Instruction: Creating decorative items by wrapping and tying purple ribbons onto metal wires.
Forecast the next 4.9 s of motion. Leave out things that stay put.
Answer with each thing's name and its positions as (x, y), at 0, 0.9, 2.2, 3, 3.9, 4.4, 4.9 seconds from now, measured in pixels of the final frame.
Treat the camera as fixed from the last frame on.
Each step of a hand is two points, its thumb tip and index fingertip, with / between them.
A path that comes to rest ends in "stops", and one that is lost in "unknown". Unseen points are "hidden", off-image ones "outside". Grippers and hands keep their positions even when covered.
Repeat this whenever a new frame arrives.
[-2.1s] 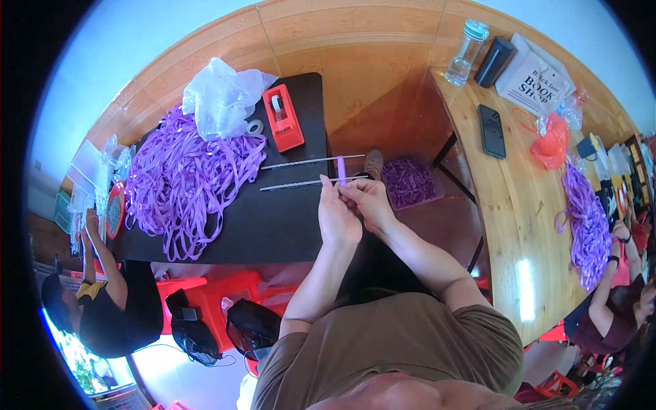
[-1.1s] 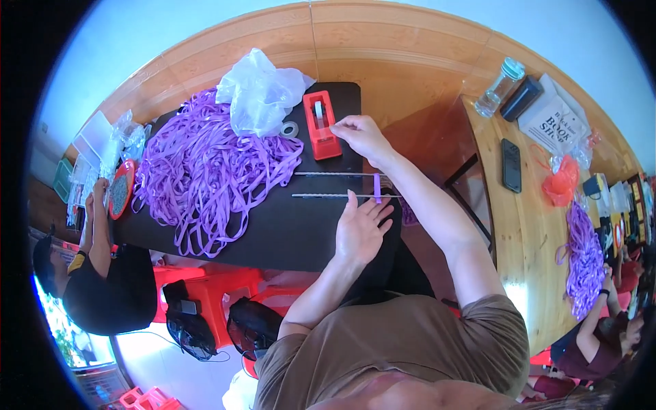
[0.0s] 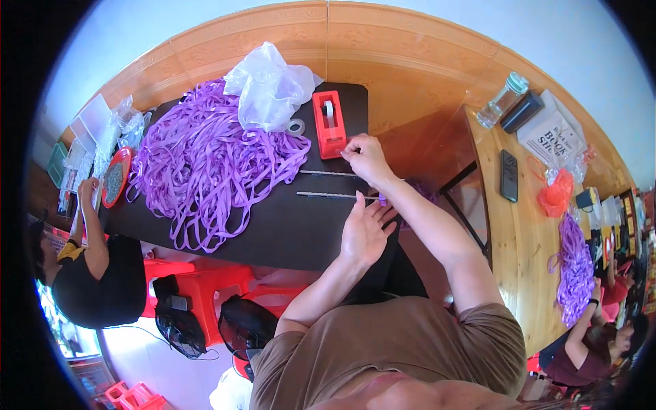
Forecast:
right hand: (347, 152)/(351, 152) (386, 194)/(392, 192) (381, 196)/(391, 192) (397, 192)/(391, 194) (376, 194)/(369, 193) (394, 193)/(390, 175) (382, 191)/(386, 167)

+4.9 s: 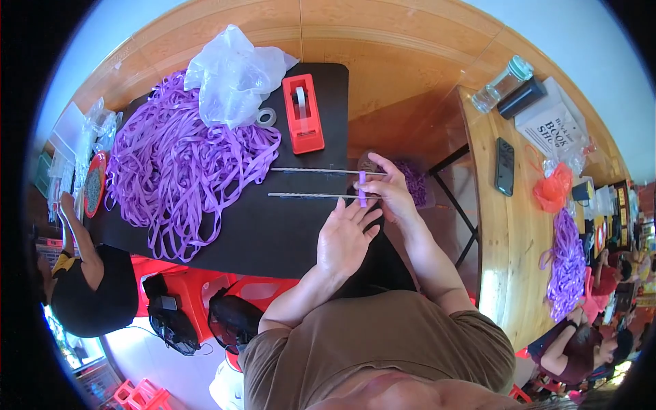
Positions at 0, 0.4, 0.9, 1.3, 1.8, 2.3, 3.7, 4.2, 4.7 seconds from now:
right hand: (364, 185)/(370, 157) (366, 184)/(366, 160) (376, 171)/(352, 162) (384, 163)/(351, 159) (387, 182)/(390, 168) (363, 172)/(343, 165) (374, 184)/(359, 175) (359, 187)/(353, 160) (376, 181)/(370, 158)

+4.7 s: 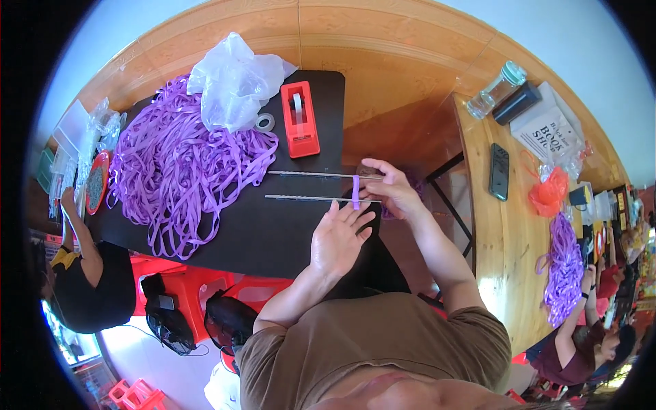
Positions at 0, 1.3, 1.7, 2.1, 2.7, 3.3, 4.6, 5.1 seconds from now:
purple ribbon: (356, 192) (435, 171) hidden hidden hidden hidden hidden hidden
purple ribbon: hidden hidden hidden hidden (253, 154) (393, 200) (431, 227) (442, 236)
left hand: (330, 203)/(363, 201) (371, 232)/(382, 218) (360, 285)/(371, 288) (339, 306)/(348, 303) (244, 211)/(229, 191) (230, 166)/(220, 140) (386, 266)/(392, 251) (398, 246)/(405, 240)
right hand: (371, 185)/(366, 164) (433, 174)/(436, 165) (384, 174)/(384, 168) (265, 157)/(264, 148) (265, 160)/(254, 152) (546, 293)/(563, 278) (482, 199)/(481, 188) (499, 228)/(498, 221)

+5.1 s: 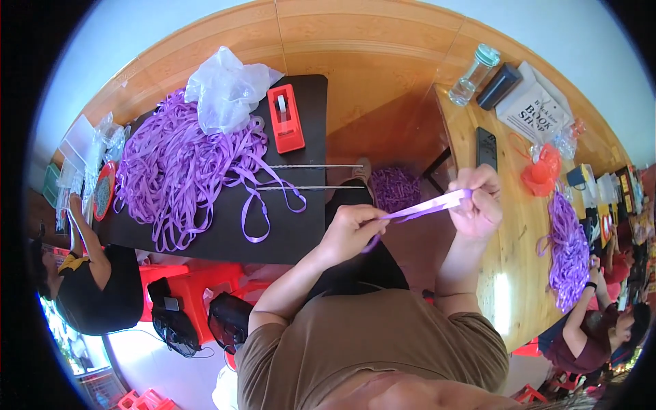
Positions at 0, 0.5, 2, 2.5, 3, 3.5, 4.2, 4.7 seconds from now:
purple ribbon: (420, 209) (371, 215) (343, 171) (347, 194) (347, 216) (344, 225) stops
left hand: (381, 226)/(388, 220) (381, 229)/(381, 225) (343, 187)/(350, 182) (350, 220)/(359, 219) (347, 259)/(358, 262) (342, 262)/(350, 263) (342, 266)/(348, 263) (347, 278)/(341, 274)
right hand: (474, 193)/(471, 186) (395, 224)/(384, 198) (342, 159)/(341, 151) (349, 216)/(347, 206) (352, 261)/(347, 256) (347, 276)/(342, 283) (346, 289)/(343, 293) (344, 290)/(342, 291)

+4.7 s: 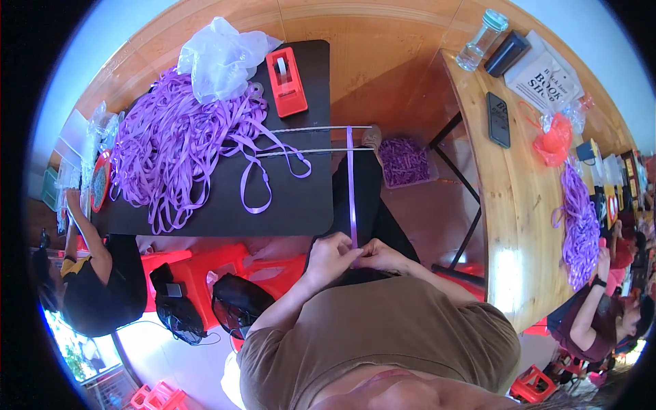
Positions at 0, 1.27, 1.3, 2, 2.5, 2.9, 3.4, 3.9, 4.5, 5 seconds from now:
left hand: (357, 251)/(350, 247) (353, 212)/(362, 216) (353, 213)/(362, 216) (352, 219)/(360, 220) (361, 258)/(364, 258) (344, 249)/(350, 246) (326, 236)/(328, 230) (326, 245)/(331, 242) (348, 263)/(354, 260) (336, 253)/(343, 246)
right hand: (354, 265)/(351, 266) (377, 187)/(373, 185) (374, 181)/(370, 179) (350, 180)/(348, 183) (353, 201)/(352, 205) (354, 198)/(354, 202) (356, 196)/(355, 199) (354, 197)/(353, 200) (351, 199)/(349, 203) (352, 224)/(349, 229)

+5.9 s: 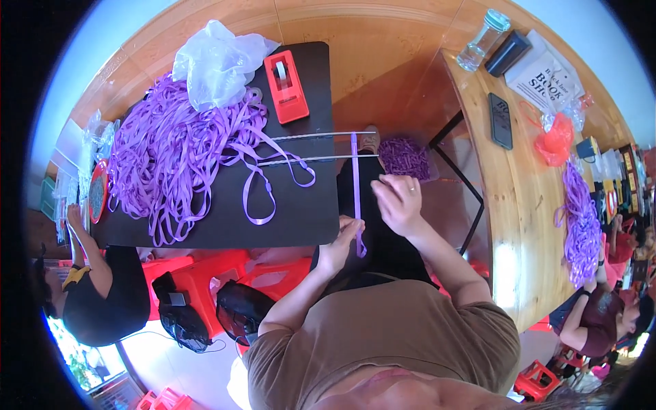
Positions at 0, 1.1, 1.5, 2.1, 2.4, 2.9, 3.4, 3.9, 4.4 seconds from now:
purple ribbon: (357, 193) (355, 119) (351, 123) (355, 154) (356, 159) (358, 175) stops
left hand: (357, 224)/(361, 227) (366, 203)/(361, 184) (363, 163)/(354, 150) (358, 154)/(362, 149) (357, 181)/(364, 179) (360, 208)/(365, 204) (355, 223)/(359, 218) stops
right hand: (380, 198)/(375, 188) (362, 109)/(356, 111) (349, 120)/(347, 124) (361, 165)/(361, 172) (375, 185)/(374, 191) (361, 187)/(360, 192) (364, 206)/(361, 211) (364, 212)/(363, 215) (362, 218)/(363, 223)

